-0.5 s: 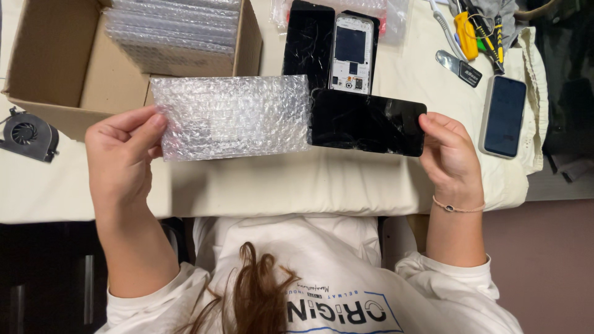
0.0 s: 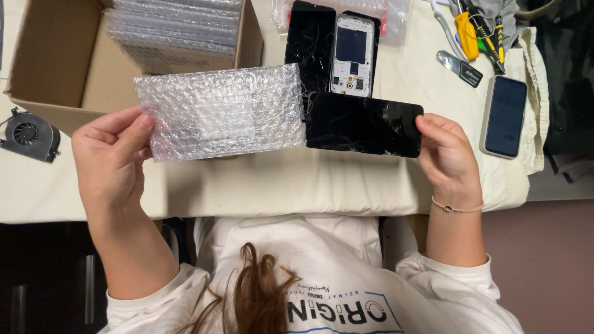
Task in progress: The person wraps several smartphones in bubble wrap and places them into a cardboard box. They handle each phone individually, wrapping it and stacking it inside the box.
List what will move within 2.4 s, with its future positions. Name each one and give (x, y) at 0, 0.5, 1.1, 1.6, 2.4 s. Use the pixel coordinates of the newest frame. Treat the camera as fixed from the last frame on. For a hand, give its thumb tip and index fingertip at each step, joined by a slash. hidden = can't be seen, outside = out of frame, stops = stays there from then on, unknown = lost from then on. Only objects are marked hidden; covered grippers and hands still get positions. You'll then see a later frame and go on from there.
bubble wrap pouch: (223, 113) (226, 113) (245, 117) (259, 117) (329, 110)
black phone with cracked screen: (364, 125) (323, 150) (328, 151) stops
left hand: (150, 117)/(149, 104) (152, 118)/(152, 106) (174, 118)/(172, 106) (187, 115)/(186, 104) (263, 113)/(263, 87)
right hand: (417, 120)/(411, 127) (370, 139)/(368, 145) (367, 144)/(366, 149) (363, 147)/(372, 155) (380, 132)/(383, 124)

